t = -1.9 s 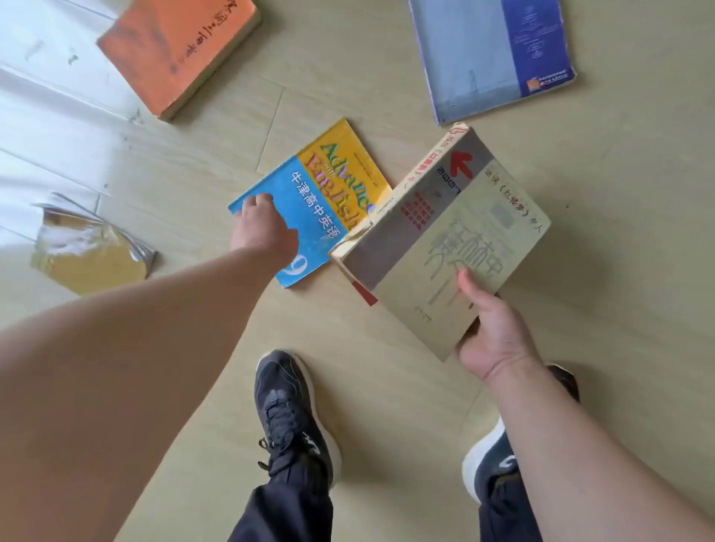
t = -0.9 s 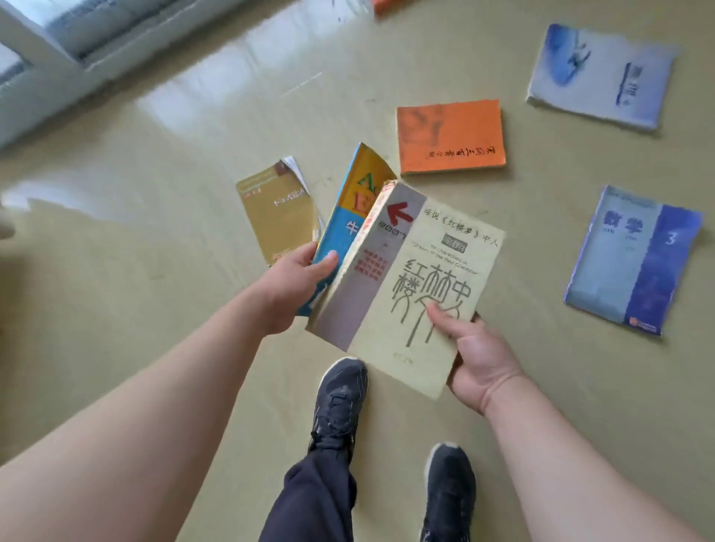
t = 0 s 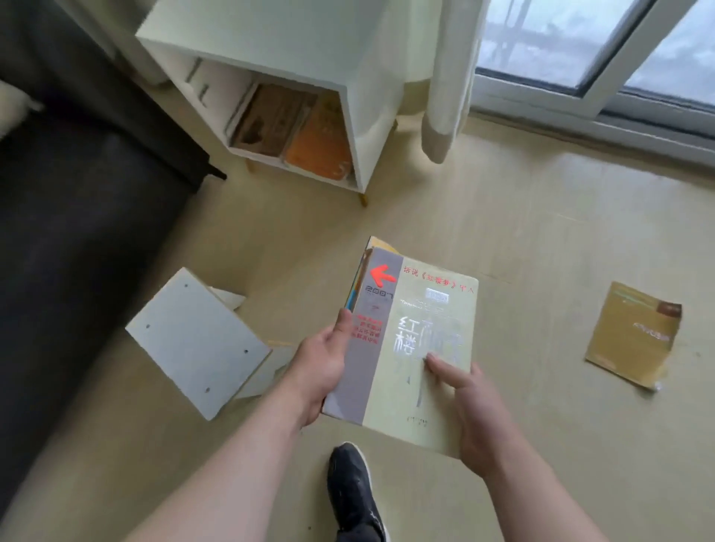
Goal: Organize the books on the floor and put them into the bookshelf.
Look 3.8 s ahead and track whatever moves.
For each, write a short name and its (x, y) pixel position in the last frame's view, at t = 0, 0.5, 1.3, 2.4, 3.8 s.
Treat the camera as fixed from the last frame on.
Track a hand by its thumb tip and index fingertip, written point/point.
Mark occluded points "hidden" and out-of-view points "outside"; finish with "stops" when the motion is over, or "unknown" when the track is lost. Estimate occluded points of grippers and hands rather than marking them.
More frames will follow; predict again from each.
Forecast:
cream and gray book with red arrow: (404, 349) (249, 204) (256, 118) (252, 107) hidden
light blue and yellow English textbook 9: (360, 274) (178, 148) (178, 155) (282, 114) (402, 135)
left hand: (351, 310)/(370, 333) (209, 192)/(230, 224) (184, 196)/(186, 192) (271, 151)/(278, 130) (476, 251)/(487, 251)
right hand: (423, 359)/(425, 347) (278, 226)/(279, 227) (265, 131)/(276, 133) (311, 156)/(322, 143) (524, 295)/(522, 286)

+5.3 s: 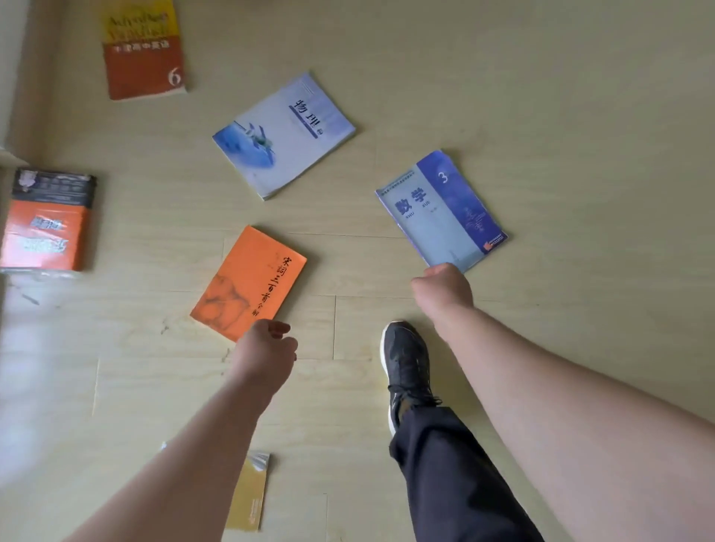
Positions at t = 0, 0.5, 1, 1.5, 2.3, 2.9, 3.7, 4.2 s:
orange Chinese poetry book: (249, 284) (249, 284) (249, 284) (251, 280) (206, 329) outside outside outside
blue and gray math textbook 3: (441, 212) (438, 214) (430, 218) (371, 220) (244, 234) (206, 535) outside outside
left hand: (288, 344)/(290, 331) (358, 256)/(362, 247) (331, 279)/(337, 269) (259, 281)/(222, 264) (189, 345)/(184, 364) outside outside outside
right hand: (426, 290)/(422, 287) (462, 243)/(496, 233) (442, 249)/(480, 250) (366, 254)/(369, 254) (221, 272)/(234, 275) outside outside outside

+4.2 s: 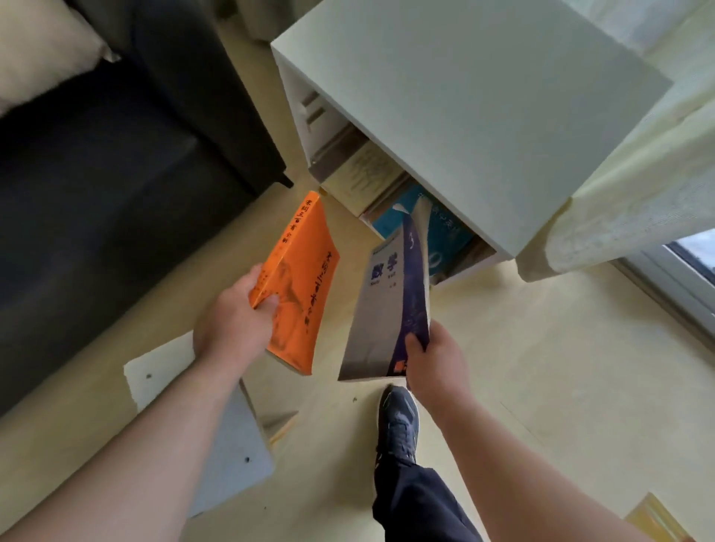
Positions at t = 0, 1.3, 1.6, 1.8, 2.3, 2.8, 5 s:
orange Chinese poetry book: (297, 282) (356, 169) (360, 175) (363, 170) (347, 163) (353, 159) (332, 164)
blue and gray math textbook 3: (391, 296) (394, 231) (400, 229) (402, 225) (397, 228) (403, 231) (436, 246)
left hand: (273, 288)/(260, 257) (341, 187)/(336, 171) (346, 214)/(346, 206) (349, 200)/(347, 189) (340, 214)/(339, 207) (341, 186)/(337, 171) unknown
right hand: (413, 334)/(406, 332) (410, 244)/(409, 240) (409, 246)/(407, 245) (397, 248)/(401, 249) (375, 255)/(397, 268) (381, 266)/(383, 264) (420, 302)/(444, 280)

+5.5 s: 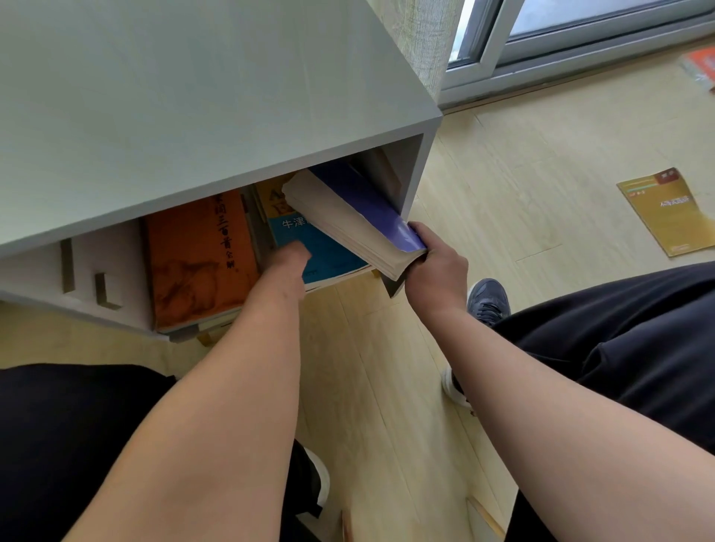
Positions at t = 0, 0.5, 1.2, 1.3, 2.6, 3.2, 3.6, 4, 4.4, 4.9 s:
light blue and yellow English textbook 9: hidden (303, 232) (300, 220) (297, 217) (206, 241) (254, 264) (325, 345) (362, 364) (387, 323) (393, 327)
blue and gray math textbook 3: (360, 223) (361, 223) (358, 223) (362, 219) (322, 219) stops
orange and yellow English textbook 5: hidden hidden hidden hidden hidden hidden hidden (346, 265) (386, 298) (390, 311)
green and yellow English textbook 7: hidden hidden hidden hidden hidden hidden hidden hidden (389, 277) (390, 298)

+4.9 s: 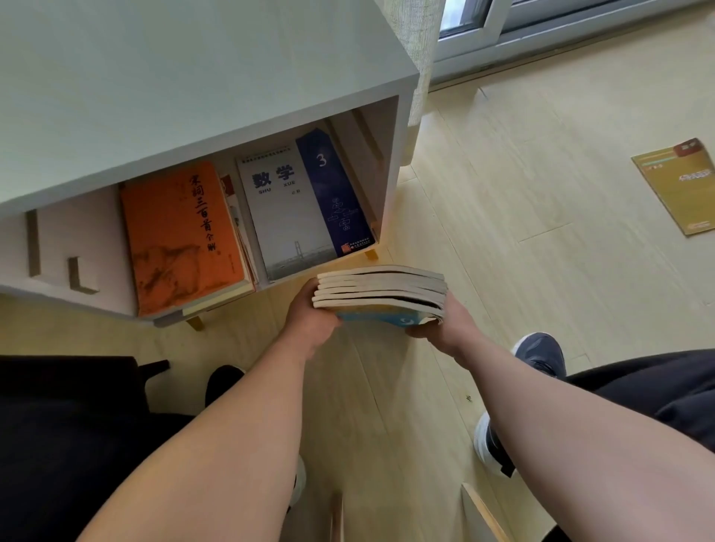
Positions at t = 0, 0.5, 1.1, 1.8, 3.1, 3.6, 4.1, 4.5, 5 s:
light blue and yellow English textbook 9: (378, 311) (381, 304) (420, 342) (432, 318) (510, 283) (513, 287) (454, 321) (440, 373) (416, 316)
orange and yellow English textbook 5: (380, 294) (381, 284) hidden hidden (414, 305) (433, 301) (503, 217) (461, 307) (466, 323)
dark blue and yellow English textbook 10: (380, 287) (383, 277) hidden hidden (495, 359) (495, 359) (495, 359) (495, 359) (433, 310)
green and yellow English textbook 7: (380, 280) (382, 272) (404, 327) (426, 385) hidden hidden (439, 387) stops
left hand: (340, 318)/(338, 281) (360, 303)/(338, 275) (382, 282)/(386, 314) (396, 349)/(391, 321) (367, 318)/(359, 315) (391, 311)/(387, 307) (441, 233)/(440, 222) (406, 322)/(406, 320) (394, 352)/(399, 342)
right hand: (411, 331)/(417, 290) (407, 313)/(416, 284) (437, 303)/(435, 316) (447, 338)/(463, 330) (515, 318)/(526, 312) (516, 324)/(527, 320) (473, 355)/(484, 341) (501, 319)/(482, 332) (489, 340)/(492, 336)

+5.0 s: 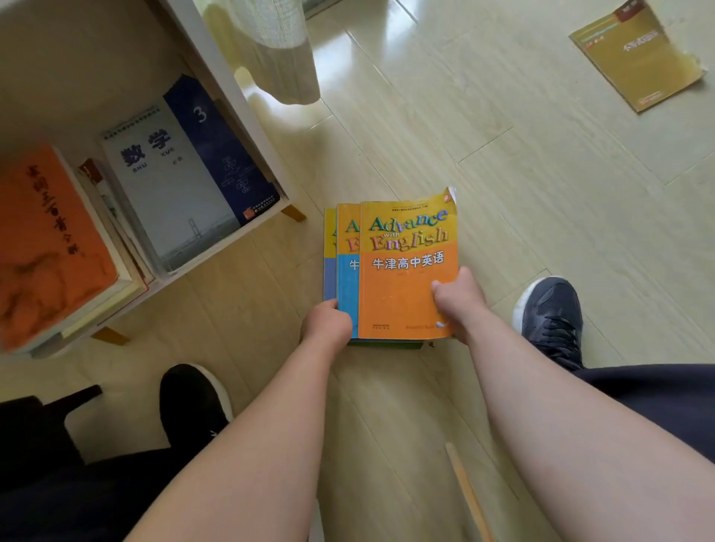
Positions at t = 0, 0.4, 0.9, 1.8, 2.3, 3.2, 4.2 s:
light blue and yellow English textbook 9: (350, 272) (347, 271) (390, 260) (403, 242) (408, 243) (406, 240) (413, 303)
orange and yellow English textbook 5: (409, 266) (404, 276) (447, 245) (464, 246) (467, 247) (475, 238) (526, 201)
dark blue and yellow English textbook 10: (331, 263) (334, 260) (379, 254) (400, 223) (409, 221) (401, 228) hidden
green and yellow English textbook 7: (385, 343) (385, 343) (385, 343) (373, 280) (376, 279) (384, 200) (407, 166)
green and yellow English textbook 8: hidden hidden hidden (397, 345) (397, 345) (358, 275) (384, 271)
left hand: (335, 317)/(342, 305) (352, 334)/(338, 296) (325, 315)/(318, 295) (362, 328)/(329, 318) (366, 329)/(332, 319) (349, 216)/(346, 212) (345, 204)/(346, 204)
right hand: (436, 279)/(440, 274) (429, 289)/(430, 282) (468, 272)/(469, 263) (465, 272)/(475, 271) (472, 275)/(479, 271) (466, 263)/(476, 262) (517, 231)/(521, 226)

